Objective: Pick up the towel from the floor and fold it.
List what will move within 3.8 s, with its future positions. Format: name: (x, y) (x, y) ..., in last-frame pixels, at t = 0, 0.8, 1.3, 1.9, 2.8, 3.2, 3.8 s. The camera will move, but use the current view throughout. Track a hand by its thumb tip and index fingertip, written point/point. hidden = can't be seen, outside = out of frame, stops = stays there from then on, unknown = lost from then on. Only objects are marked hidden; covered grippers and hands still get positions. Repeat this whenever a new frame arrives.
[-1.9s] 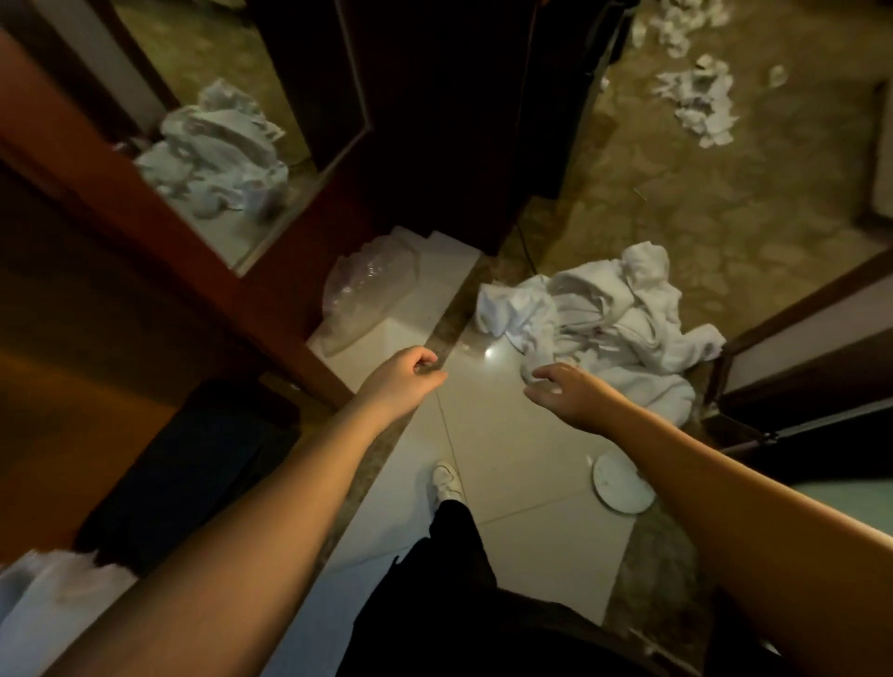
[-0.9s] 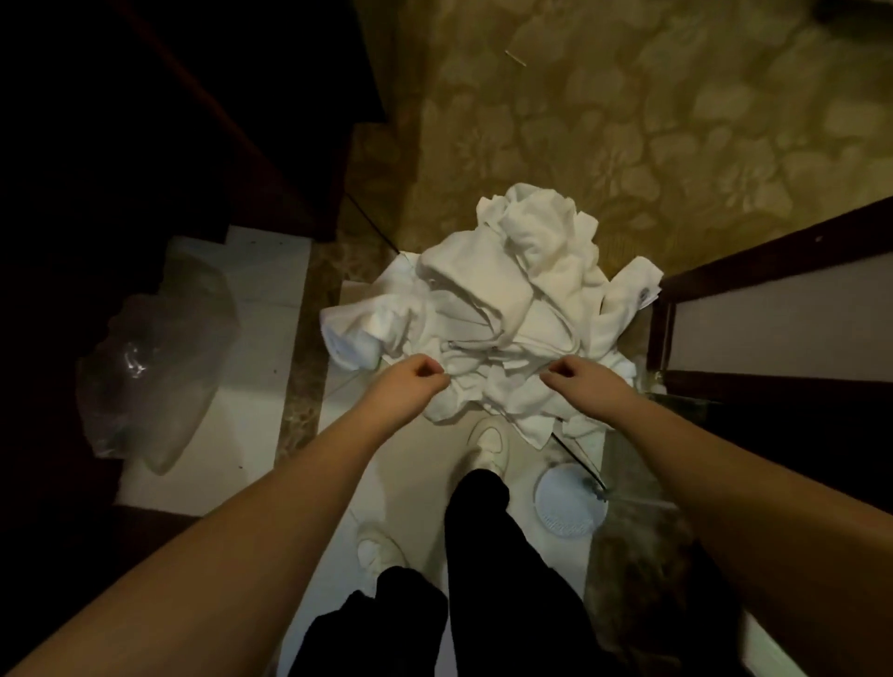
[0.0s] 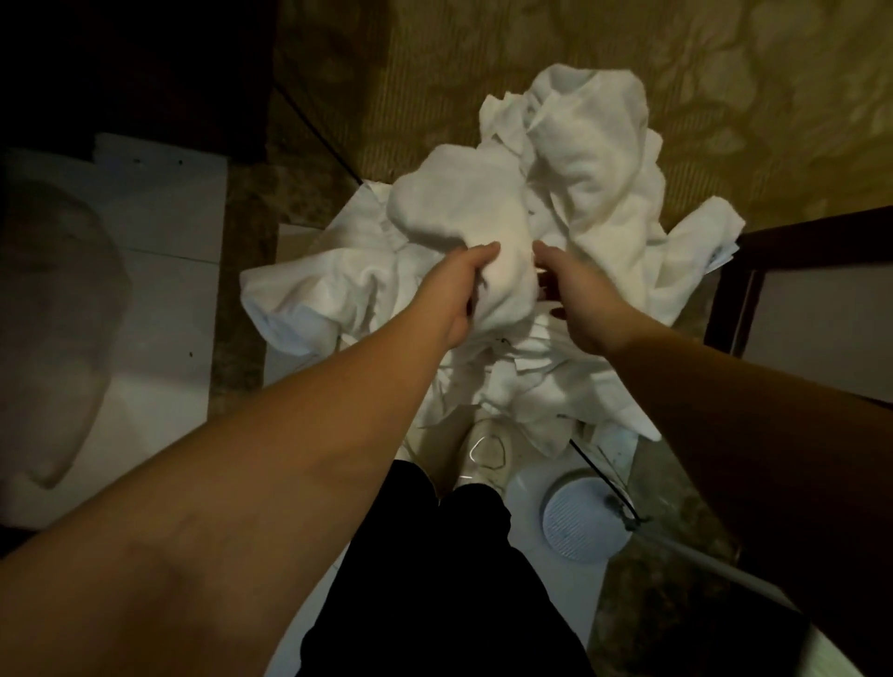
white towel with dark blue flower: (472, 223) (302, 443) hidden hidden hidden hidden hidden

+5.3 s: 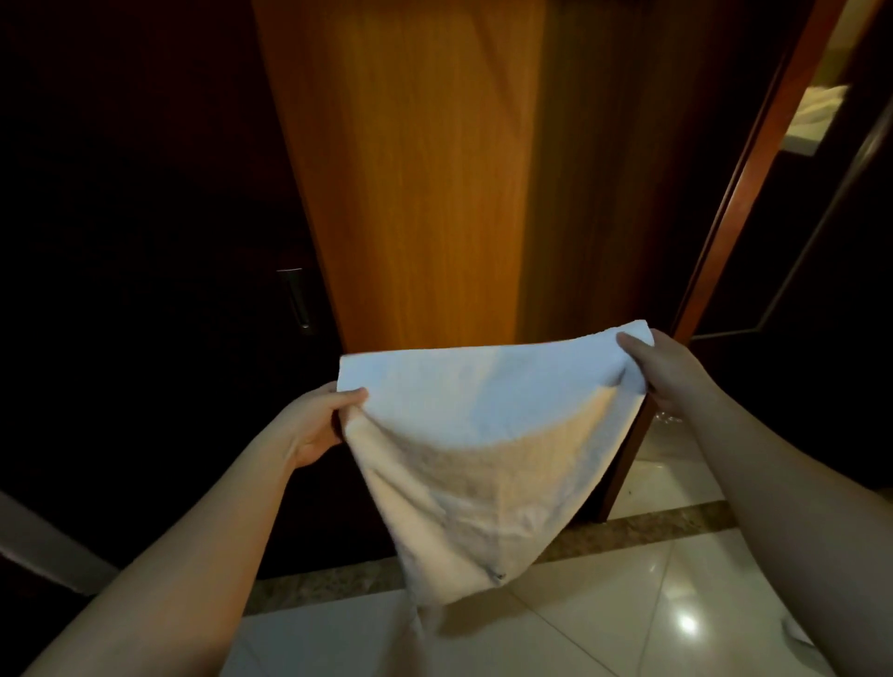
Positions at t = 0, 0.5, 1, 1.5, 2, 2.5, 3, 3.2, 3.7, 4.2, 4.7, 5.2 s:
white towel with dark blue flower: (488, 447) (490, 458) (490, 477) (481, 516) (471, 541) (503, 496) (534, 459) (522, 439) (515, 435) (528, 446) (495, 408) (471, 447)
left hand: (367, 393)/(372, 380) (367, 396)/(366, 385) (376, 375)/(390, 384) (463, 387)/(487, 396) (457, 375)/(494, 391) (455, 367)/(446, 345) (435, 389)/(429, 388) (426, 348)/(417, 347) (413, 329)/(404, 303) (425, 336)/(415, 330) (408, 261)/(431, 264) (412, 313)/(425, 318)
right hand: (619, 334)/(614, 332) (632, 338)/(630, 344) (606, 370)/(603, 380) (497, 390)/(481, 425) (473, 427)/(489, 363) (523, 350)/(500, 340) (597, 299)/(569, 302) (611, 292)/(584, 294) (618, 268)/(587, 266) (627, 259)/(590, 259) (627, 222)/(591, 223) (559, 318)/(531, 325)

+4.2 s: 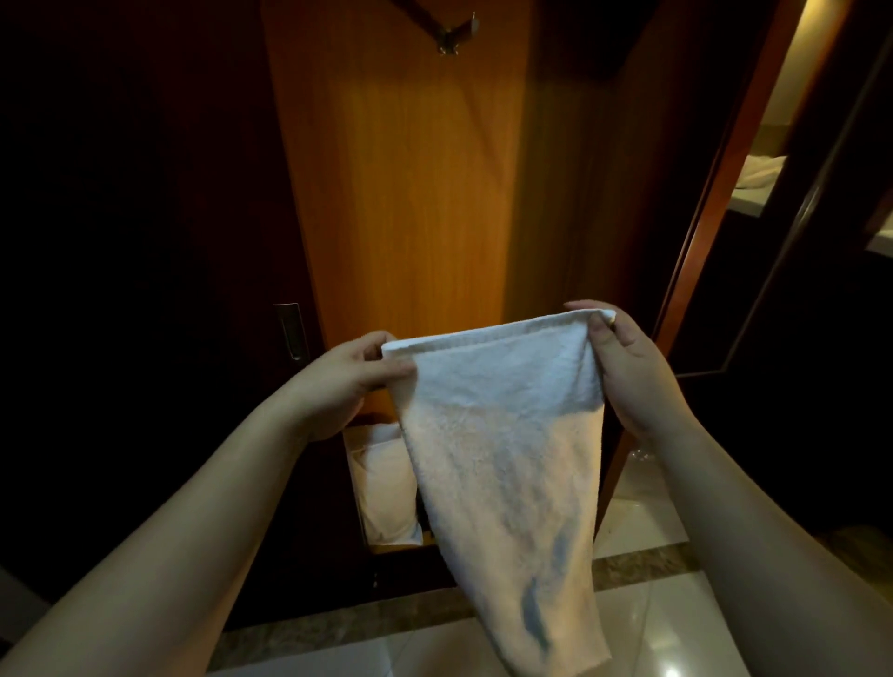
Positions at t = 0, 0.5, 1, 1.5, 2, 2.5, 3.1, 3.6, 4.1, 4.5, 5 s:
white towel with dark blue flower: (511, 468) (482, 431) (458, 471) (474, 487) (471, 516) (470, 521) (502, 469) (480, 451) (460, 439) (442, 431) (450, 410)
left hand: (420, 366)/(410, 362) (409, 301)/(428, 304) (407, 346)/(419, 351) (449, 418)/(470, 423) (435, 380)/(437, 382) (487, 370)/(503, 346) (466, 355)/(469, 346) (481, 353)/(484, 331) (462, 309)/(466, 310) (430, 290)/(425, 293) (434, 262)/(433, 266)
right hand: (594, 304)/(564, 303) (593, 274)/(564, 274) (538, 353)/(513, 359) (490, 425)/(472, 429) (533, 400)/(501, 420) (482, 401)/(446, 380) (500, 346)/(476, 343) (517, 315)/(507, 295) (523, 343)/(467, 363) (464, 420)/(489, 386) (482, 384)/(485, 385)

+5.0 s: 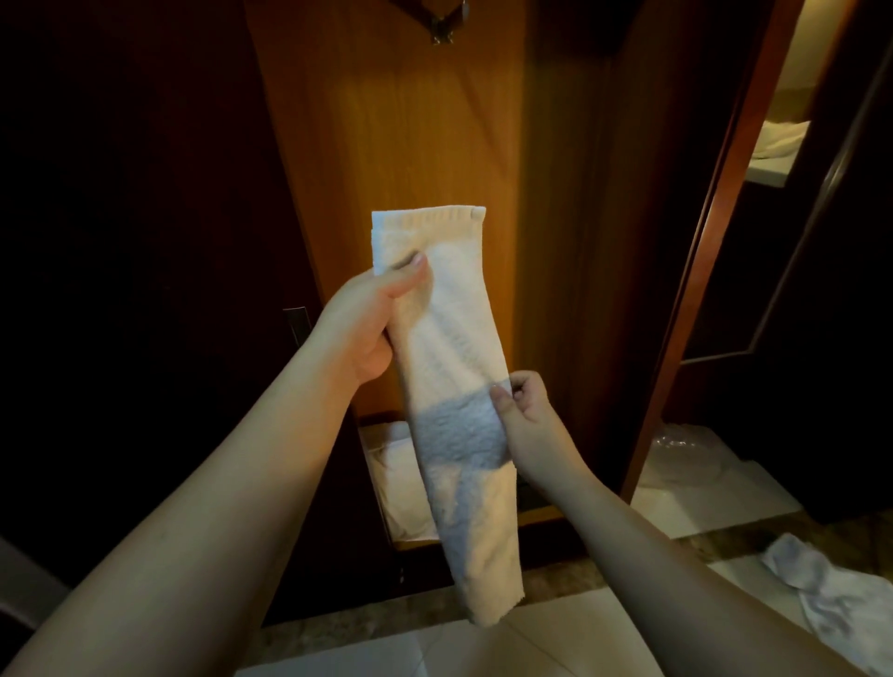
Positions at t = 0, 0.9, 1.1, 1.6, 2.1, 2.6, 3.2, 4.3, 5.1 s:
white towel with dark blue flower: (455, 408) (469, 454) (475, 472) (517, 397) (525, 254) (574, 184) (541, 113) outside (447, 16)
left hand: (429, 258)/(430, 262) (433, 278)/(415, 285) (431, 282)/(413, 297) (434, 309)/(457, 333) (533, 329)/(577, 327) (535, 188)/(545, 189) (482, 111)/(468, 140) outside/(407, 6) (403, 17)/(417, 55)
right hand: (488, 380)/(492, 380) (493, 497)/(468, 479) (482, 478)/(467, 474) (533, 327)/(515, 328) (529, 197)/(520, 217) (592, 143)/(588, 162) (593, 106)/(589, 150) outside (484, 6)/(469, 40)

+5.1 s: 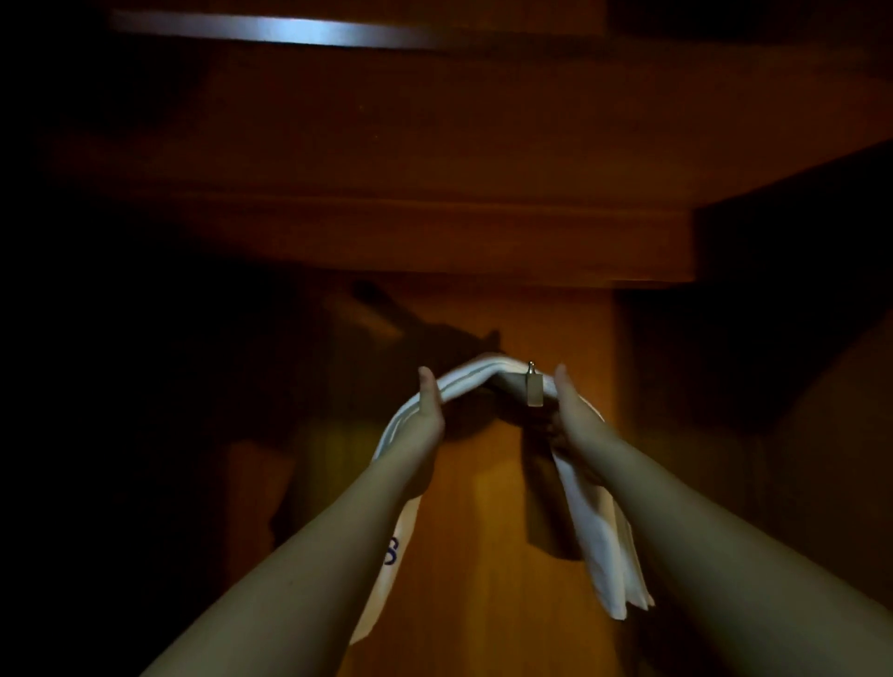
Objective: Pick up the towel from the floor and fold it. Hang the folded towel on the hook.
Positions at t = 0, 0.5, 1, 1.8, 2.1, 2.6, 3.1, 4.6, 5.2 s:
white towel with dark blue flower: (495, 371) (496, 450) (487, 450) (484, 503) stops
left hand: (424, 366)/(445, 405) (484, 431)/(514, 444) (482, 467)/(510, 485) unknown
right hand: (556, 363)/(528, 397) (514, 432)/(501, 436) (497, 446)/(483, 463) unknown

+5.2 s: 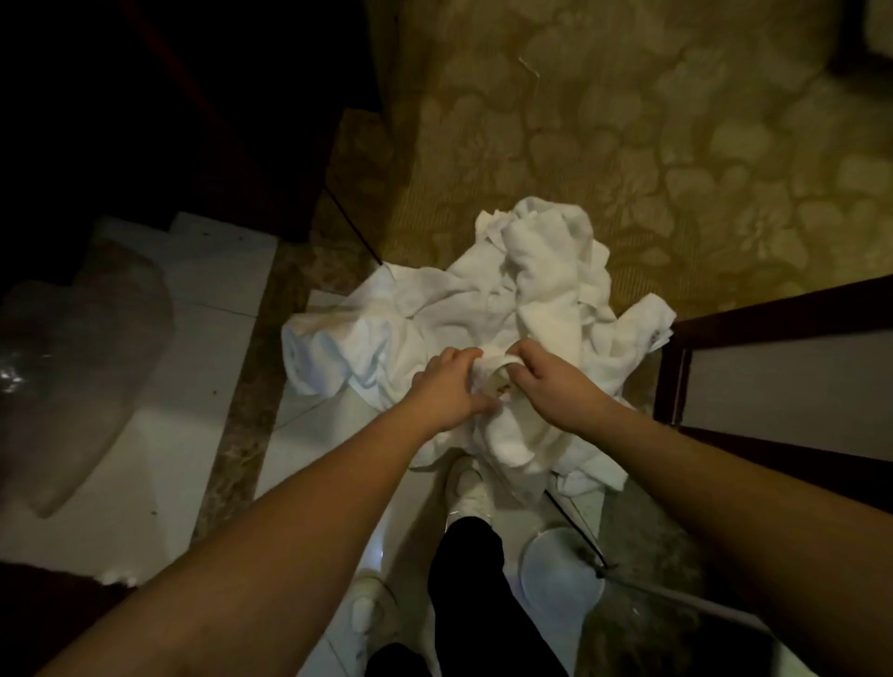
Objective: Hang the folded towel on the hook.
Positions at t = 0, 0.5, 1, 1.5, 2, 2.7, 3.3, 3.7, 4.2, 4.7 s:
white towel with red flower: (505, 405) (425, 554) hidden hidden hidden hidden hidden hidden hidden hidden
left hand: (499, 397)/(479, 357) (260, 462)/(272, 472) unknown
right hand: (507, 363)/(510, 373) (477, 428)/(484, 456) unknown

